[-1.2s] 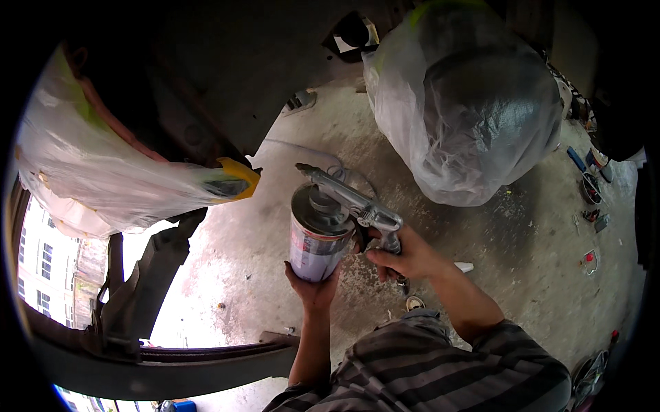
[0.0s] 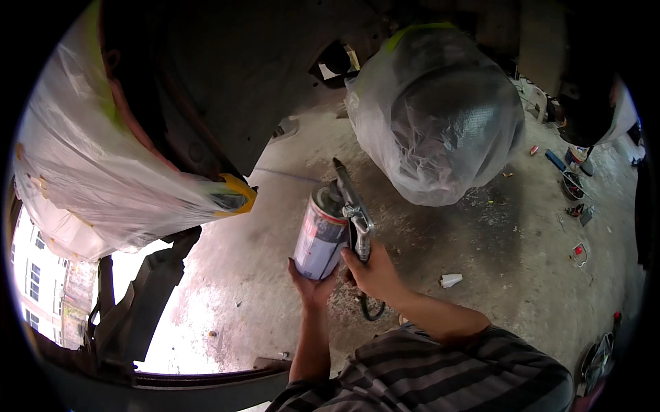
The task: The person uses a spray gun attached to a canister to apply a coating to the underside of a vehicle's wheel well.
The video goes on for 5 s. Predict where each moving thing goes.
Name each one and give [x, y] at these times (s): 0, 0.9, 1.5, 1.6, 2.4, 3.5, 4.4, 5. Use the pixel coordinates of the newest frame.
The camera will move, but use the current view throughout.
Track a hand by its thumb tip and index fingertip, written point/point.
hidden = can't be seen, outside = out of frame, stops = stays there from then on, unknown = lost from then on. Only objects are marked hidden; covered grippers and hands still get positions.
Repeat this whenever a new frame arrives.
metal spray gun with attached canister: [332, 224] [335, 222] [335, 212] [328, 210] [326, 213] [318, 209] [314, 218] [312, 210]
left hand: [289, 260]/[314, 243] [293, 251]/[321, 237] [295, 252]/[325, 235] [290, 253]/[320, 233] [287, 257]/[313, 239] [276, 256]/[305, 229] [280, 261]/[304, 238] [265, 264]/[286, 235]
right hand: [344, 254]/[347, 244] [339, 257]/[347, 257] [342, 249]/[348, 244] [339, 254]/[346, 252] [340, 254]/[346, 257] [333, 270]/[338, 261] [343, 281]/[345, 272] [368, 274]/[372, 277]

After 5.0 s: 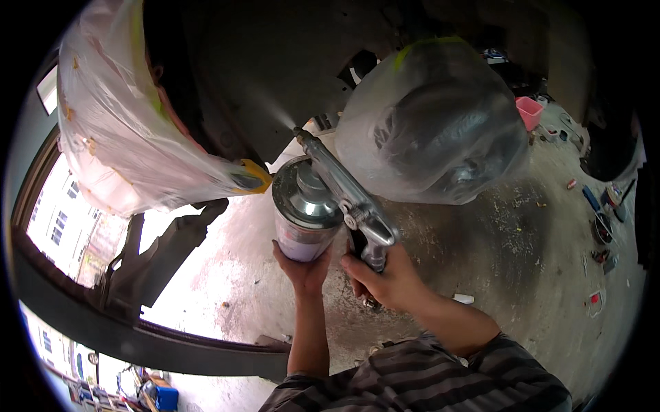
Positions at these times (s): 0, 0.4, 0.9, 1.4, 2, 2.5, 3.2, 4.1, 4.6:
metal spray gun with attached canister: [318, 200] [333, 229] [326, 235] [319, 231] [302, 222] [296, 212] [303, 220] [294, 190] [305, 181]
left hand: [273, 241]/[298, 219] [293, 280]/[312, 258] [296, 287]/[313, 264] [289, 283]/[308, 258] [280, 274]/[297, 249] [272, 262]/[295, 236] [280, 273]/[301, 250] [262, 247]/[285, 222] [274, 235]/[304, 213]
right hand: [343, 262]/[349, 266] [378, 263]/[383, 270] [367, 260]/[372, 263] [363, 265]/[367, 266] [343, 254]/[348, 252] [324, 250]/[333, 242] [327, 263]/[337, 256] [333, 242]/[331, 228] [333, 229]/[341, 233]

